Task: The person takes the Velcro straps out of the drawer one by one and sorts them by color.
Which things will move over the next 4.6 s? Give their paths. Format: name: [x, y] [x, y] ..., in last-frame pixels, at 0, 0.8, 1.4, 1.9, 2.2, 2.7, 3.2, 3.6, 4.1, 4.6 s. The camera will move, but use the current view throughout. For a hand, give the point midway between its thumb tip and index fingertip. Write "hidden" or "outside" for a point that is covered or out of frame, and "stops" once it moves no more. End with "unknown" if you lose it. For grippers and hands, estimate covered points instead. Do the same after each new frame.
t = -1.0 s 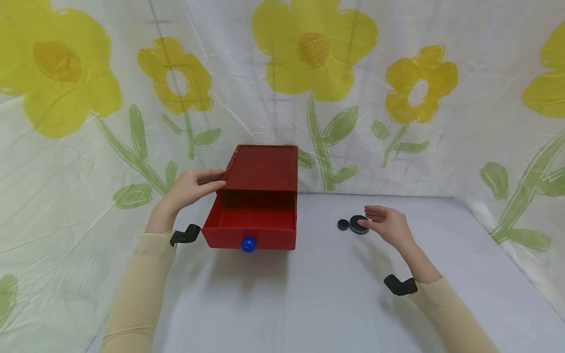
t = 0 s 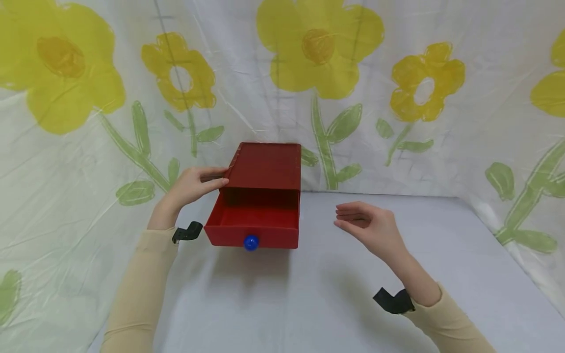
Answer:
red drawer with blue knob: [255, 223] [255, 223] [255, 223] [255, 223] [254, 221] [254, 218] [256, 211] [257, 206] [258, 199] [259, 197]
right hand: [333, 217] [292, 237] [260, 254] [251, 254] [249, 251] [249, 246] [254, 232] [254, 223] [256, 213] [257, 208]

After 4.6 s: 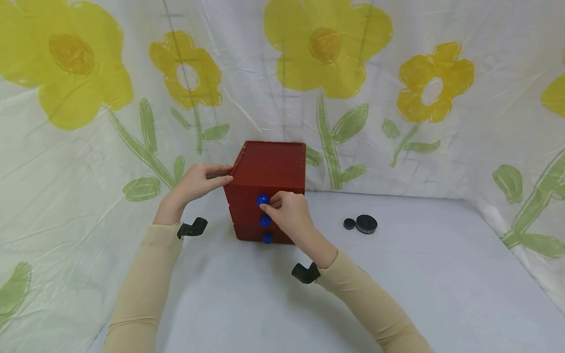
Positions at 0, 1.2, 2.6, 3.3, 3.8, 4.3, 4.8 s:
red drawer with blue knob: [264, 218] [264, 218] [263, 217] [261, 219] [261, 224] [262, 229] [263, 234]
right hand: [261, 206] [267, 219] [260, 227] [259, 231] [259, 239] [258, 248] [258, 252]

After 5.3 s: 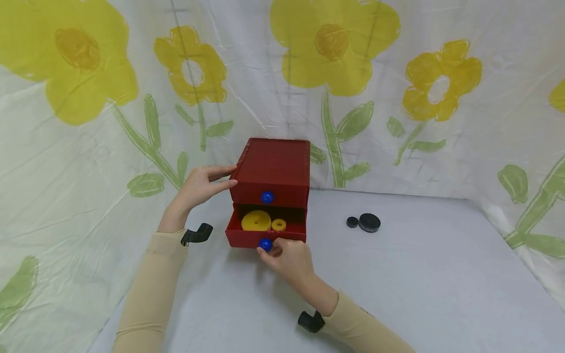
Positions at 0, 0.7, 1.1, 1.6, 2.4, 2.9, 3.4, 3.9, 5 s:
right hand: [261, 253] [260, 260] [259, 263] [262, 262] [275, 227] [267, 227] stops

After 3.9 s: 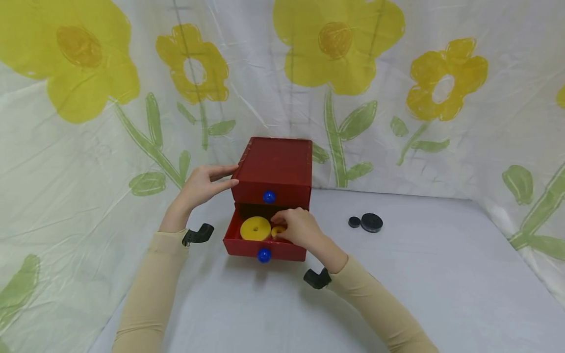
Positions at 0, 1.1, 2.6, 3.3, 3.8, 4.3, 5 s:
small yellow Velcro roll: [278, 231] [278, 228] [311, 219] [335, 217] [346, 222] [352, 230] [355, 240]
right hand: [269, 229] [270, 229] [303, 220] [328, 218] [340, 223] [345, 230] [351, 239]

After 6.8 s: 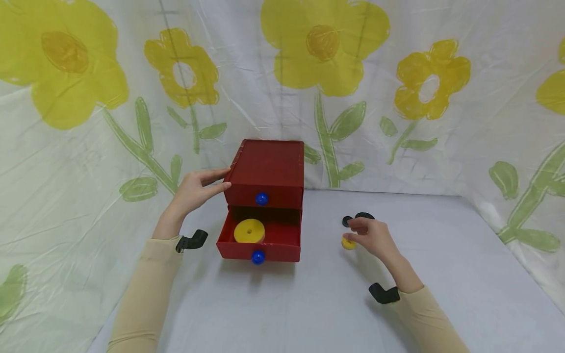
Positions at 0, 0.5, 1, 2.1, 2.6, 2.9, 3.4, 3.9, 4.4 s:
right hand: [343, 230] [326, 223] [300, 223] [259, 228] [254, 228] [250, 230] stops

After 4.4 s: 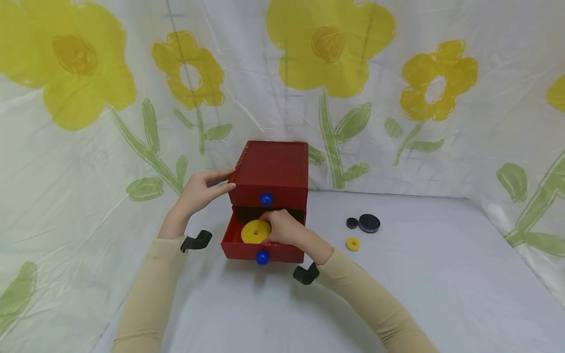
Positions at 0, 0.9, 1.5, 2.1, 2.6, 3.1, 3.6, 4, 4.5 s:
large yellow Velcro roll: [256, 232] [264, 227] [277, 222] [290, 219] [305, 218] [321, 216] [337, 221] [345, 227] [352, 231]
right hand: [254, 233] [263, 229] [276, 223] [289, 221] [304, 220] [321, 219] [337, 224] [345, 229] [352, 233]

